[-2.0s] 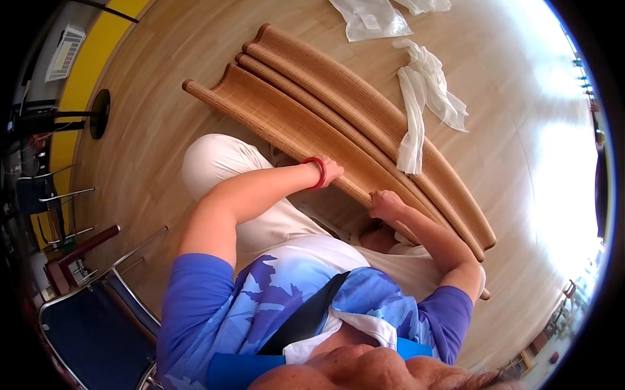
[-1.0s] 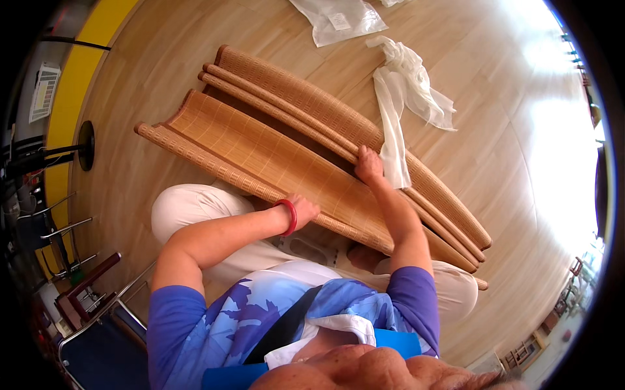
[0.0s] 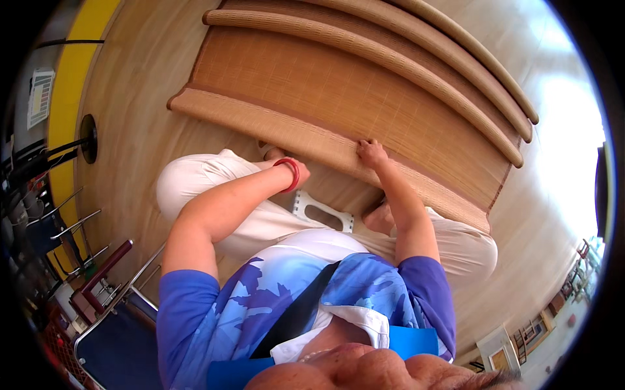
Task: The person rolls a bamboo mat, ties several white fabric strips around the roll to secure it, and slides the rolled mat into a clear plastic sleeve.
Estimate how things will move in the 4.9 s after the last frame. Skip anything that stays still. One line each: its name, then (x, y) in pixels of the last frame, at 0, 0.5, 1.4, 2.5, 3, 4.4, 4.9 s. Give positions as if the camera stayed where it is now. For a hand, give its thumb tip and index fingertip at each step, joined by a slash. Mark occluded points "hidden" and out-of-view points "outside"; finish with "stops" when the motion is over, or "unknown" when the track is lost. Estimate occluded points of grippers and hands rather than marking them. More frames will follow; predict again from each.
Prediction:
bamboo mat: (347, 102) (351, 100) (347, 126) (339, 117) (383, 121) (381, 132) (370, 135)
left hand: (294, 182)/(294, 180) (295, 172)/(295, 169) (315, 183)/(316, 169) (280, 162)/(280, 148) (277, 122)/(282, 112) (254, 160)/(260, 145) (246, 175)/(251, 161)
right hand: (357, 152)/(361, 143) (358, 146)/(370, 134) (350, 178)/(349, 182) (360, 190)/(368, 180) (447, 204)/(452, 197) (438, 234)/(435, 222) (428, 236)/(427, 226)

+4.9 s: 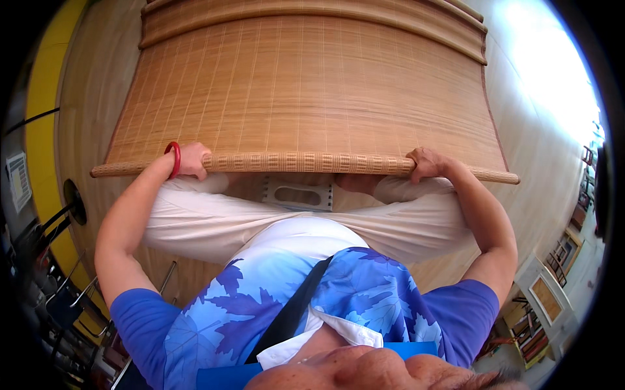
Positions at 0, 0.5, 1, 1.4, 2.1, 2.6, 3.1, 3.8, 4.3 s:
bamboo mat: (308, 93) (300, 92) (302, 93) (305, 95) (302, 82) (287, 72) (287, 71) (295, 71) (300, 69)
left hand: (201, 177)/(204, 163) (206, 177)/(214, 167) (221, 175)/(226, 162) (229, 169)/(230, 156) (236, 168)/(240, 157) (252, 172)/(245, 158) (251, 164)/(251, 149) (256, 154)/(263, 145) (267, 147)/(272, 135)
right hand: (415, 180)/(411, 169) (411, 171)/(410, 158) (413, 171)/(407, 156) (414, 173)/(408, 167) (397, 175)/(388, 161) (388, 167)/(380, 159) (377, 167)/(372, 158) (360, 157)/(355, 139) (353, 140)/(349, 129)

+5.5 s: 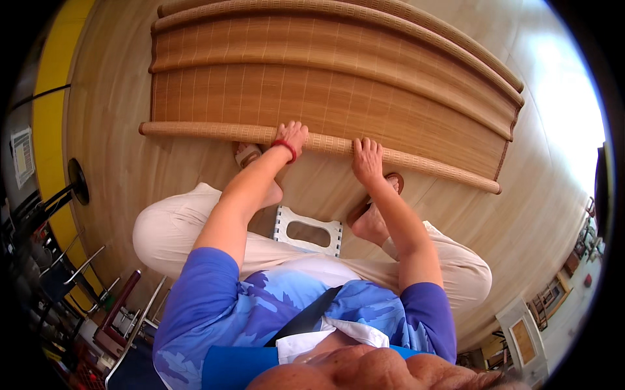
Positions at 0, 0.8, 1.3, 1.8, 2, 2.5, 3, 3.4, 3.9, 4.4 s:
bamboo mat: (327, 88) (328, 80) (331, 72) (327, 79) (323, 79) (316, 77) (327, 72) (325, 68) (334, 76) (340, 66)
left hand: (298, 144)/(302, 136) (303, 117)/(311, 86) (312, 115)/(320, 96) (304, 135)/(310, 127) (307, 134)/(311, 126) (311, 134)/(313, 127) (309, 134)/(313, 126) (310, 133)/(312, 126) (308, 125)/(315, 114) (316, 112)/(321, 80)
right hand: (359, 154)/(359, 141) (364, 131)/(359, 108) (360, 113)/(356, 101) (348, 145)/(348, 134) (365, 74)/(368, 59) (371, 55)/(370, 56) unknown

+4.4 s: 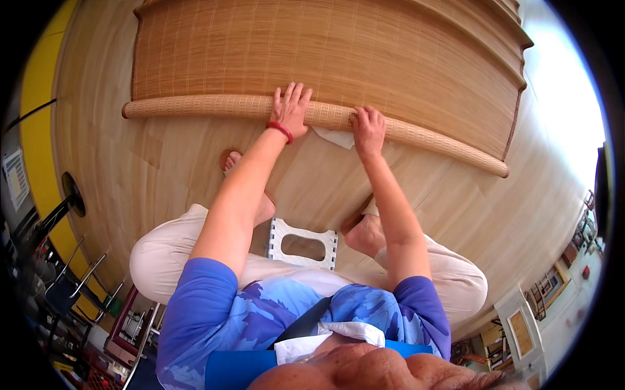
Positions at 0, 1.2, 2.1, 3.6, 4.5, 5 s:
bamboo mat: (327, 73) (330, 46) (326, 72) (337, 34) (302, 74) (292, 81)
left hand: (304, 123)/(308, 90) (303, 106)/(301, 86) (311, 99)/(305, 76) (304, 82)/(320, 68) (253, 144)/(251, 123) (273, 146)/(265, 115)
right hand: (349, 123)/(356, 106) (356, 115)/(362, 95) (337, 122)/(345, 110) (365, 93)/(358, 74) (336, 147)/(328, 124) (328, 132)/(327, 108)

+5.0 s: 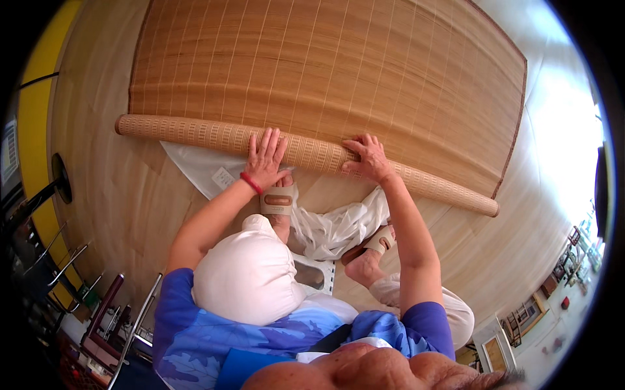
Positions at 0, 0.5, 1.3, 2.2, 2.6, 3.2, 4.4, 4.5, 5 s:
bamboo mat: (317, 107) (319, 89) (309, 102) (319, 96) (335, 86) (313, 133) (332, 86) (337, 86) (319, 150)
left hand: (286, 171)/(285, 138) (302, 123)/(303, 86) (257, 141)/(270, 114) (287, 139)/(301, 110) (292, 100)/(311, 78) (288, 175)/(299, 156) (303, 95)/(317, 75) (303, 97)/(314, 81) (298, 166)/(304, 140)
right hand: (346, 167)/(348, 141) (349, 139)/(355, 110) (336, 162)/(337, 136) (339, 104)/(353, 85) (350, 125)/(357, 98) (340, 186)/(342, 159) (360, 113)/(358, 86) (359, 117)/(357, 92) (345, 180)/(348, 151)

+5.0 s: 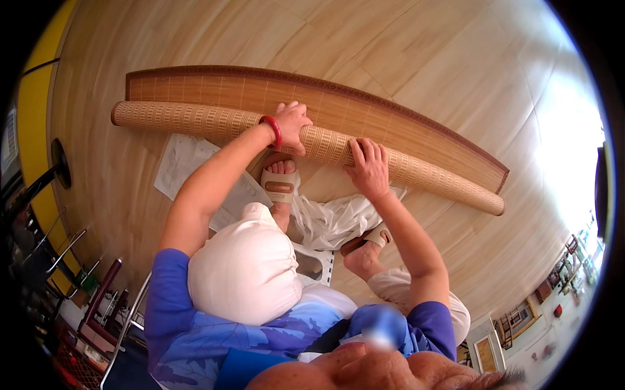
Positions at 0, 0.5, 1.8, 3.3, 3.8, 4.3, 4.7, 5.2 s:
bamboo mat: (322, 136) (337, 113) (340, 102) (335, 103) (336, 105) (333, 105) (336, 103) (340, 112)
white fabric strip: hidden hidden (369, 189) (356, 157) (367, 130) (364, 132) (337, 138) (336, 143)
left hand: (300, 152)/(307, 126) (324, 137)/(342, 110) (330, 117)/(343, 80) (331, 122)/(342, 90) (329, 122)/(344, 84) (328, 122)/(343, 85) (329, 118)/(339, 88) (321, 115)/(332, 96)
right hand: (348, 169)/(353, 140) (360, 97)/(374, 84) (412, 206)/(411, 207) (334, 219)/(337, 200) (382, 115)/(384, 119) (392, 112)/(400, 110) (350, 154)/(350, 152) (364, 147)/(360, 146)

